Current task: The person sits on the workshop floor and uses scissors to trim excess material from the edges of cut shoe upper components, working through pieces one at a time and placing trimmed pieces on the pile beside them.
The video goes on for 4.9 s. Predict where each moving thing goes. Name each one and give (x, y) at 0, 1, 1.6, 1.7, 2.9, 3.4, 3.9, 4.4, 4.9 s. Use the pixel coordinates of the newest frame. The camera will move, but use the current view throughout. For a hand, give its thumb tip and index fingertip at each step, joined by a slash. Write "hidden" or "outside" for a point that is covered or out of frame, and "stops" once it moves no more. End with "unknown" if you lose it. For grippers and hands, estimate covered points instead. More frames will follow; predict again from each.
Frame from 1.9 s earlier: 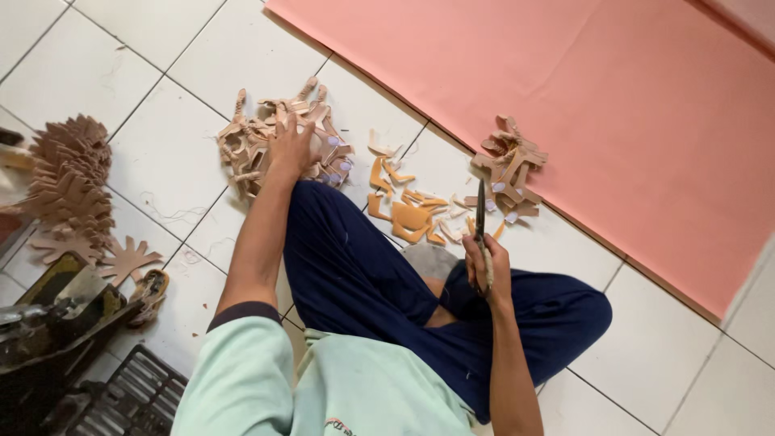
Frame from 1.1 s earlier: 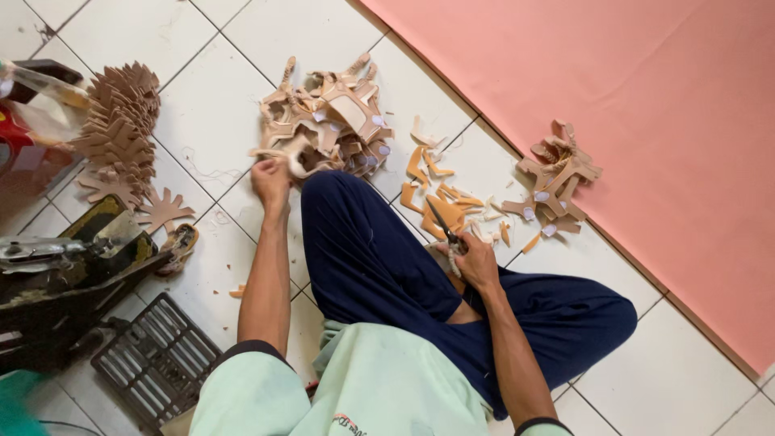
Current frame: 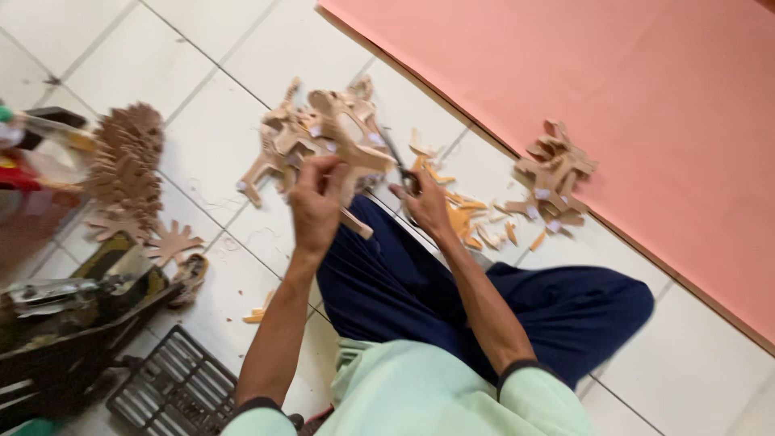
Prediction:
black scissors with wrapped handle: (406, 177) (525, 258) (489, 280) (479, 285) (481, 276) (481, 281) (533, 269) (524, 258) (500, 270)
tan sandal upper with braided strap: (351, 155) (423, 201) (402, 202) (406, 199) (437, 183) (448, 195) (457, 193) (482, 222) (455, 248)
left hand: (345, 164)/(339, 160) (423, 200)/(415, 185) (424, 207)/(423, 200) (427, 204)/(421, 192) (447, 192)/(439, 173) (459, 208)/(454, 192) (465, 219)/(463, 200) (471, 227)/(469, 205) (459, 232)/(460, 219)
right hand: (389, 186)/(404, 172) (498, 250)/(512, 250) (472, 285)/(485, 271) (470, 298)/(461, 295) (492, 289)/(463, 289) (497, 291)/(460, 296) (521, 275)/(505, 268) (498, 251)/(515, 239) (476, 281)/(512, 262)

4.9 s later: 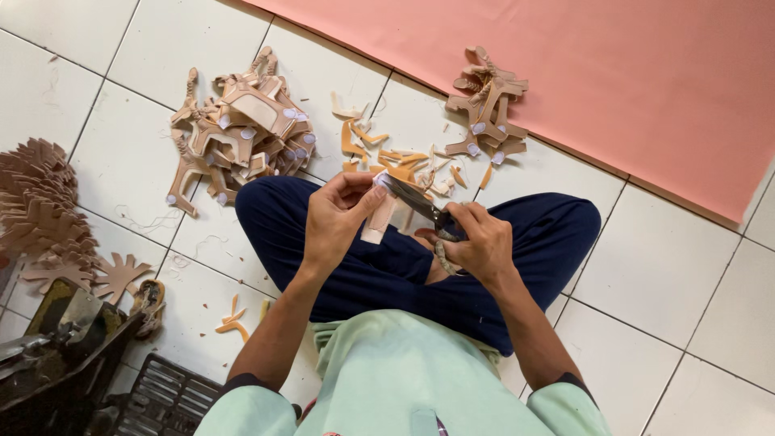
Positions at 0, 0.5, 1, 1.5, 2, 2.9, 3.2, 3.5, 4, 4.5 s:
black scissors with wrapped handle: (438, 218) (447, 218) (447, 217) (443, 217) (470, 216) (428, 247) (429, 251) (432, 249) (485, 189) (485, 194)
tan sandal upper with braided strap: (381, 208) (381, 215) (391, 217) (413, 212) (410, 204) (389, 204) (385, 208) (390, 209) (420, 195) (420, 201)
left hand: (380, 191)/(381, 177) (380, 195)/(385, 181) (389, 199)/(394, 176) (410, 199)/(409, 187) (410, 209)/(401, 187) (387, 190)/(387, 183) (383, 194)/(385, 189) (386, 198)/(388, 191) (415, 204)/(411, 180) (412, 207)/(411, 199)
right hand: (418, 235)/(448, 207) (432, 244)/(459, 211) (433, 247)/(461, 212) (411, 221)/(429, 207) (436, 213)/(451, 210) (442, 249)/(416, 267) (450, 248)/(417, 274) (452, 249)/(425, 275) (444, 195)/(458, 190) (446, 201)/(458, 194)

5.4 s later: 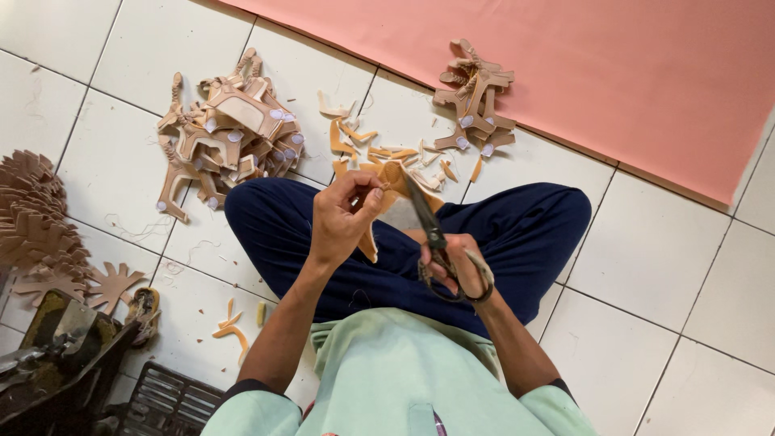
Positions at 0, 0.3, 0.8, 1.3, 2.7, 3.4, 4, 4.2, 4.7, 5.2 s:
black scissors with wrapped handle: (436, 239) (469, 187) (453, 189) (443, 215) (443, 236) (421, 246) (424, 245) (419, 240) (419, 222) (426, 221)
tan sandal upper with braided strap: (390, 194) (396, 191) (368, 169) (347, 174) (349, 174) (338, 177) (345, 174) (353, 173) (349, 184) (351, 180)
left hand: (379, 192)/(378, 185) (396, 224)/(394, 219) (395, 180)/(395, 165) (381, 188)/(379, 167) (376, 194)/(369, 168) (370, 189)/(368, 168) (373, 184)/(372, 163) (378, 179)/(377, 164) (386, 182)/(385, 152) (376, 182)/(385, 160)
right hand: (459, 238)/(425, 262) (441, 194)/(444, 187) (435, 198)/(437, 188) (449, 231)/(424, 224) (436, 254)/(424, 243) (430, 257)/(409, 267) (431, 253)/(415, 267) (430, 252)/(403, 245) (430, 236)/(402, 231) (426, 231)/(412, 244)

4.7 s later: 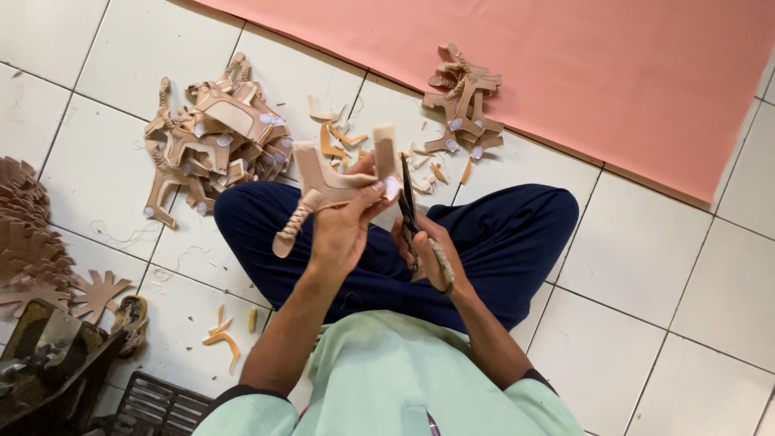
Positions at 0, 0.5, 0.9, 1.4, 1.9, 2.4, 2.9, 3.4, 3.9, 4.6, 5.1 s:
black scissors with wrapped handle: (411, 224) (417, 223) (417, 236) (425, 227) (408, 243) (408, 242) (407, 245) (406, 229) (405, 229) (406, 218) (406, 228)
tan sandal upper with braided strap: (340, 187) (342, 183) (336, 158) (344, 136) (384, 150) (382, 156) (378, 159) (381, 161) (378, 157) (380, 168) (383, 173)
left hand: (377, 184)/(375, 154) (367, 184)/(376, 163) (361, 189)/(371, 173) (347, 166)/(342, 150) (365, 188)/(361, 153) (366, 185)/(369, 161) (361, 187)/(364, 167) (382, 201)/(374, 178) (381, 192)/(375, 159) (374, 185)/(377, 166) (363, 174)/(357, 152)
right hand: (421, 237)/(393, 233) (418, 233)/(404, 245) (420, 247)/(405, 252) (419, 232)/(414, 246) (404, 252)/(396, 252) (405, 252)/(402, 262) (404, 258)/(402, 270) (405, 239)/(396, 248) (410, 241)/(396, 249) (409, 237)/(403, 256) (409, 240)/(401, 256)

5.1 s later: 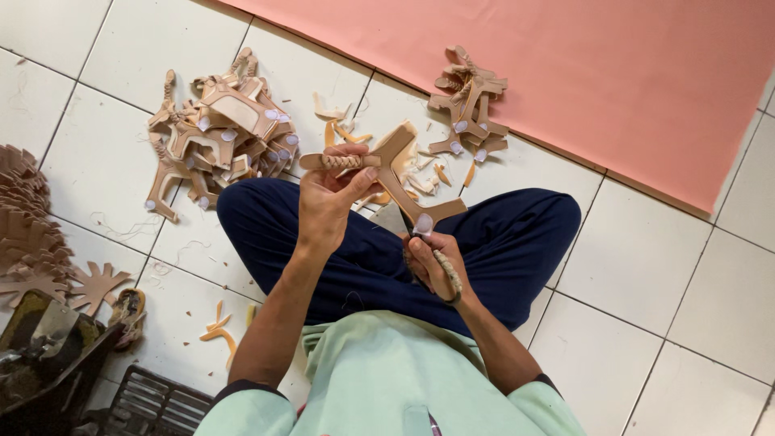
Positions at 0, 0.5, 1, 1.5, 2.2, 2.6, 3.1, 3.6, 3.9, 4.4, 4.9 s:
black scissors with wrapped handle: (411, 229) (420, 211) (437, 192) (436, 197) (453, 201) (441, 228) (431, 231) (442, 229) (437, 234) (469, 230) (442, 252)
tan sandal upper with braided strap: (390, 173) (401, 168) (443, 177) (363, 158) (372, 142) (389, 164) (388, 184) (385, 203) (385, 212) (384, 204) (388, 210)
left hand: (370, 173)/(365, 152) (381, 165)/(373, 155) (415, 162)/(415, 149) (364, 126)/(364, 126) (392, 151)/(388, 144) (401, 179)/(393, 139) (389, 182)/(391, 153) (389, 192)/(381, 174) (385, 216)/(382, 203) (385, 203)/(377, 183) (390, 206)/(379, 189)
right hand: (414, 241)/(405, 257) (418, 225)/(411, 237) (441, 207)/(416, 210) (431, 209)/(422, 214) (444, 216)/(437, 220) (437, 250)/(434, 244) (432, 249)/(422, 249) (422, 243)/(431, 235) (418, 262)/(443, 227) (444, 237)/(462, 227) (427, 275)/(438, 258)

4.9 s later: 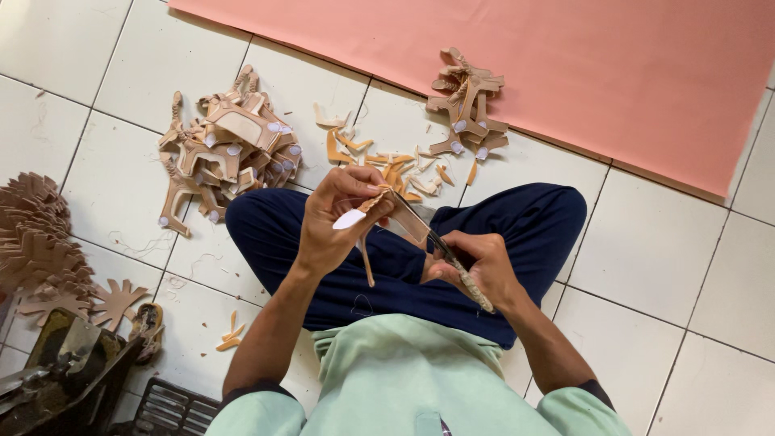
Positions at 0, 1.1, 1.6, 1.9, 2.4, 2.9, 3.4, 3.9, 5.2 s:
black scissors with wrapped handle: (443, 251) (498, 220) (509, 198) (509, 196) (473, 165) (420, 186) (423, 182) (403, 140) (501, 94)
tan sandal upper with braided strap: (385, 212) (467, 96) hidden hidden hidden hidden hidden hidden hidden
small stack of tan sandal uppers: (467, 104) (471, 103) (471, 94) (488, 71) (482, 75) stops
tan sandal upper with wide cream lining: (241, 122) (241, 122) (241, 122) (241, 122) (241, 122) (241, 122) (238, 114) (359, 174) (378, 164)
left hand: (387, 208)/(375, 192) (497, 104)/(442, 106) (481, 114)/(441, 94) (490, 86)/(442, 72) (384, 178)/(381, 167) (214, 140)/(203, 142) (234, 77)/(226, 69) (328, 171)/(329, 159) (388, 103)/(363, 77)
right hand: (428, 274)/(440, 257) (496, 224)/(477, 238) (510, 195)/(490, 206) (509, 192)/(490, 205) (461, 165)/(462, 177) (407, 198)/(420, 188) (412, 194)/(425, 181) (404, 132)/(396, 147) (488, 109)/(509, 89)

